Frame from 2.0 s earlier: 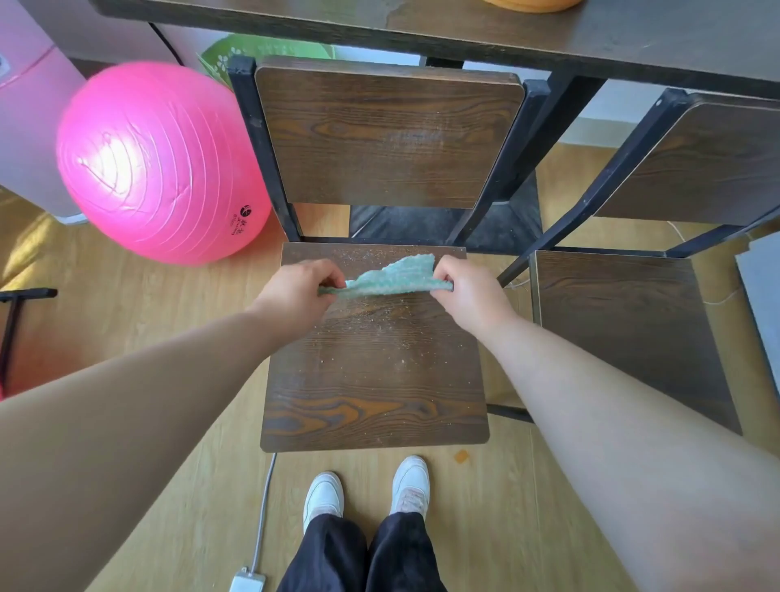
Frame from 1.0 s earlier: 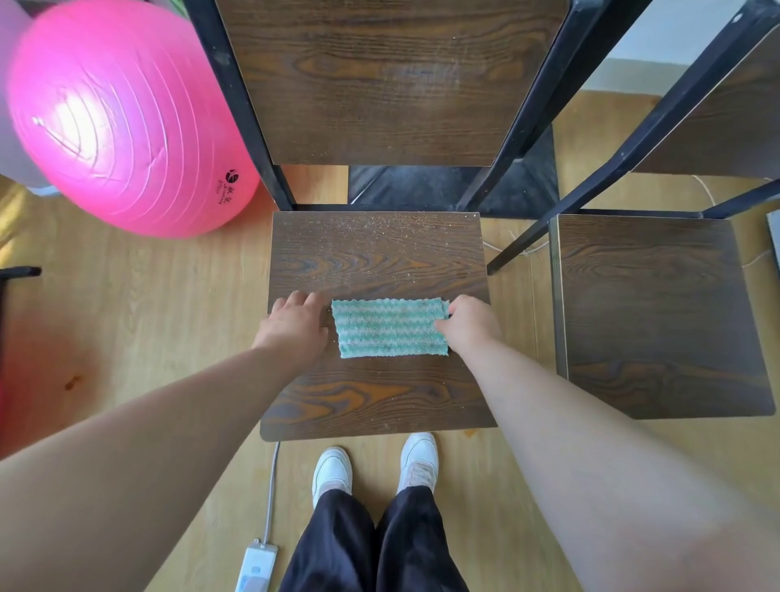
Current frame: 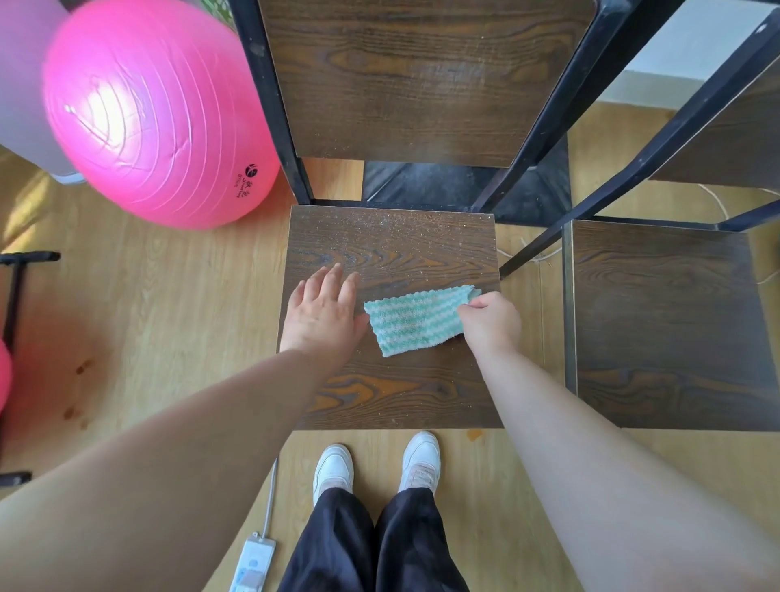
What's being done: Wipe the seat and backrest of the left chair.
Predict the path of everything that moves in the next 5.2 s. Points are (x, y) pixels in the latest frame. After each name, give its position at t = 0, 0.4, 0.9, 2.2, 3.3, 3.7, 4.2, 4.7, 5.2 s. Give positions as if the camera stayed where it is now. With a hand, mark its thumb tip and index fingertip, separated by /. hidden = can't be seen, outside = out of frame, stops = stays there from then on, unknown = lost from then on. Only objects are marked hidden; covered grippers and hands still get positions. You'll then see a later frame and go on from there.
teal striped cleaning cloth: (418, 320) (394, 320) (392, 315) (409, 220) (360, 248) (477, 257) (413, 256) (357, 253) (269, 299)
left hand: (364, 307)/(350, 266) (361, 321)/(345, 279) (358, 327)/(340, 287) (275, 280)/(256, 245) (262, 290)/(242, 247) (301, 294)/(283, 253) (279, 288)/(257, 249) (238, 304)/(210, 265) (235, 311)/(209, 274)
right hand: (469, 308)/(469, 303) (400, 327)/(397, 319) (397, 316)/(402, 302) (417, 221)/(420, 209) (375, 240)/(372, 228) (492, 254)/(492, 244) (416, 249)/(421, 252) (361, 252)/(363, 248) (279, 303)/(275, 302)

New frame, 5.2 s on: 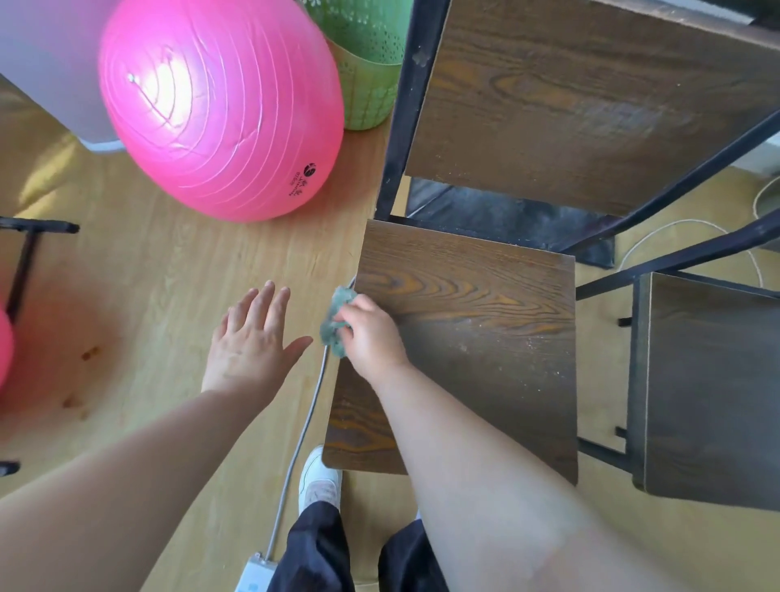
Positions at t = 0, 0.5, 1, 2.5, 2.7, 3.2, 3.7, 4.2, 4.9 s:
teal striped cleaning cloth: (336, 320) (528, 275) (375, 235) (392, 365) (434, 290) (423, 287) (368, 418) (414, 415) (456, 306)
left hand: (307, 334)/(279, 287) (331, 325)/(306, 281) (292, 321)/(267, 280) (321, 446)/(292, 394) (337, 407)/(309, 358) (341, 370)/(323, 327) (328, 409)/(306, 363) (358, 404)/(334, 356) (402, 357)/(382, 313)
right hand: (347, 326)/(342, 324) (543, 272)/(545, 269) (381, 236)/(380, 229) (404, 374)/(391, 363) (443, 292)/(438, 280) (419, 288)/(432, 266) (373, 428)/(362, 414) (417, 419)/(409, 407) (455, 305)/(459, 302)

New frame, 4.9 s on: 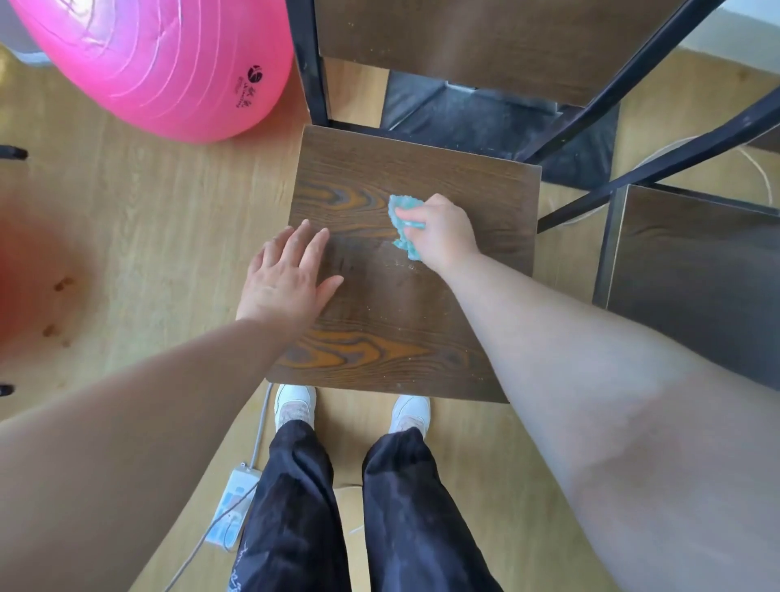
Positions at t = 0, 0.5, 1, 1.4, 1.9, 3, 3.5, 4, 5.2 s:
teal striped cleaning cloth: (405, 222) (342, 361) (403, 315) (475, 207) (415, 277) (507, 240) (490, 231) (422, 368) (519, 233)
left hand: (337, 273)/(317, 227) (322, 331)/(301, 285) (341, 342)/(318, 297) (361, 296)/(342, 252) (359, 301)/(344, 255) (403, 323)/(392, 275) (411, 307)/(398, 263) (401, 345)/(390, 296) (461, 300)/(450, 252)
right hand: (403, 220)/(409, 218) (348, 371)/(359, 371) (411, 323)/(398, 317) (482, 202)/(481, 189) (414, 278)/(428, 279) (511, 239)/(503, 229) (495, 232)/(487, 218) (429, 377)/(418, 373) (522, 239)/(517, 231)

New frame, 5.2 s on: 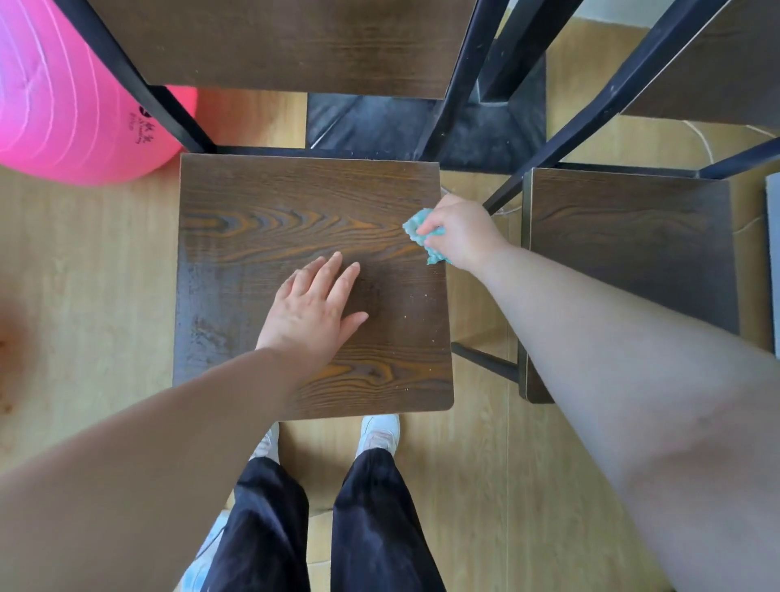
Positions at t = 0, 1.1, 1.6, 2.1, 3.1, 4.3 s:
teal striped cleaning cloth: (423, 233) (395, 400) (434, 193) (424, 179) (420, 415) (427, 175)
left hand: (361, 313)/(347, 264) (365, 384)/(357, 330) (380, 251)/(367, 198) (387, 251)/(378, 201) (386, 387)/(384, 335) (259, 230)/(252, 180)
right hand: (426, 240)/(421, 231) (407, 408)/(398, 406) (440, 195)/(436, 192) (432, 173)/(426, 168) (431, 420)/(422, 411) (434, 172)/(443, 165)

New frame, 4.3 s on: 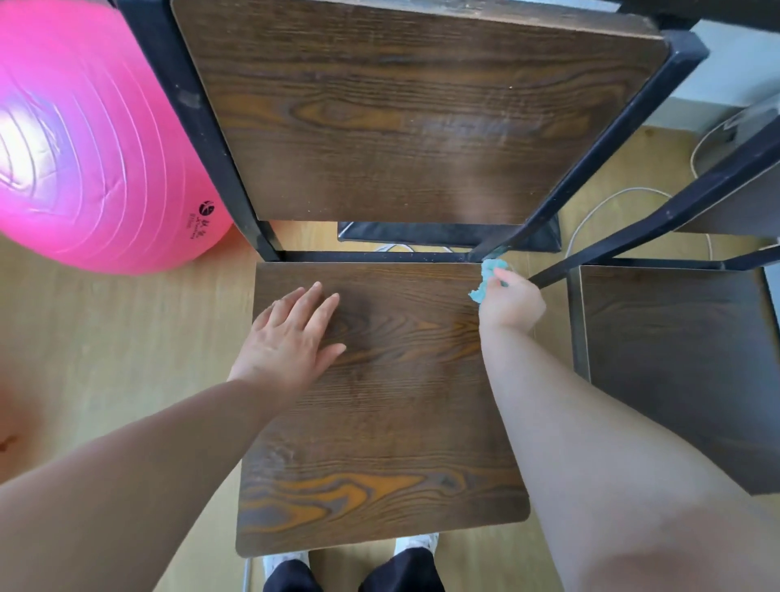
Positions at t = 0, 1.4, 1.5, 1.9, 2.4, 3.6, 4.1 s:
teal striped cleaning cloth: (487, 277) (250, 373) (250, 411) (252, 548) (448, 508) (413, 514) (230, 560)
left hand: (340, 341)/(331, 290) (206, 412)/(188, 358) (206, 439)/(191, 384) (203, 512)/(193, 454) (259, 530)/(255, 463) (277, 523)/(266, 460) (164, 549)/(144, 492)
right hand: (496, 276)/(502, 268) (262, 379)/(252, 373) (262, 420)/(250, 413) (267, 561)/(257, 555) (462, 518)/(450, 500) (414, 519)/(416, 500) (233, 567)/(239, 561)

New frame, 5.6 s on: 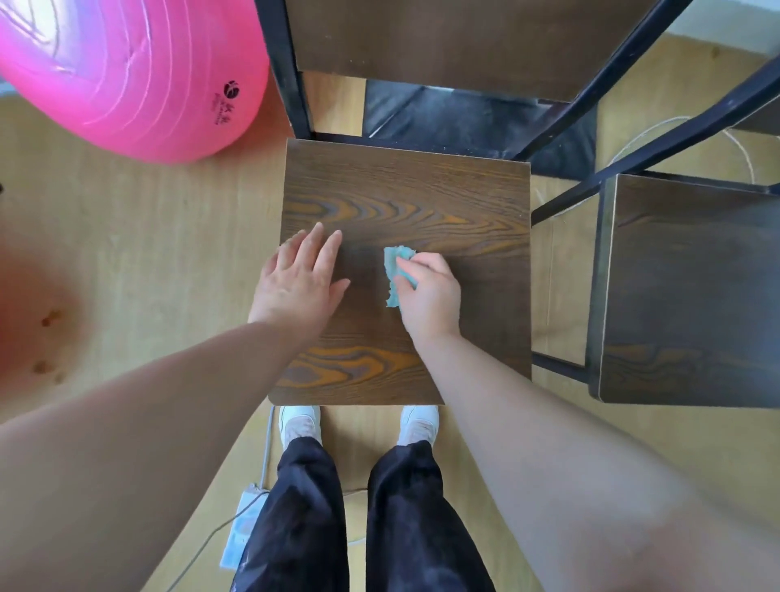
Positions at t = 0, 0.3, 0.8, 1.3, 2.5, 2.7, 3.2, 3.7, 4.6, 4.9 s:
teal striped cleaning cloth: (397, 272) (285, 295) (380, 253) (540, 212) (250, 240) (247, 121) outside outside (338, 194) (396, 251)
left hand: (344, 276)/(330, 227) (254, 289)/(237, 245) (280, 271)/(265, 222) (439, 217)/(432, 169) (211, 202)/(182, 147) (179, 162)/(146, 95) (161, 16)/outside (208, 142)/(178, 83) (259, 196)/(242, 148) (318, 243)/(305, 192)
right hand: (403, 277)/(402, 260) (291, 297)/(287, 282) (390, 254)/(388, 234) (550, 206)/(556, 197) (254, 236)/(249, 225) (264, 133)/(248, 101) outside outside (345, 189)/(344, 171) (405, 263)/(402, 240)

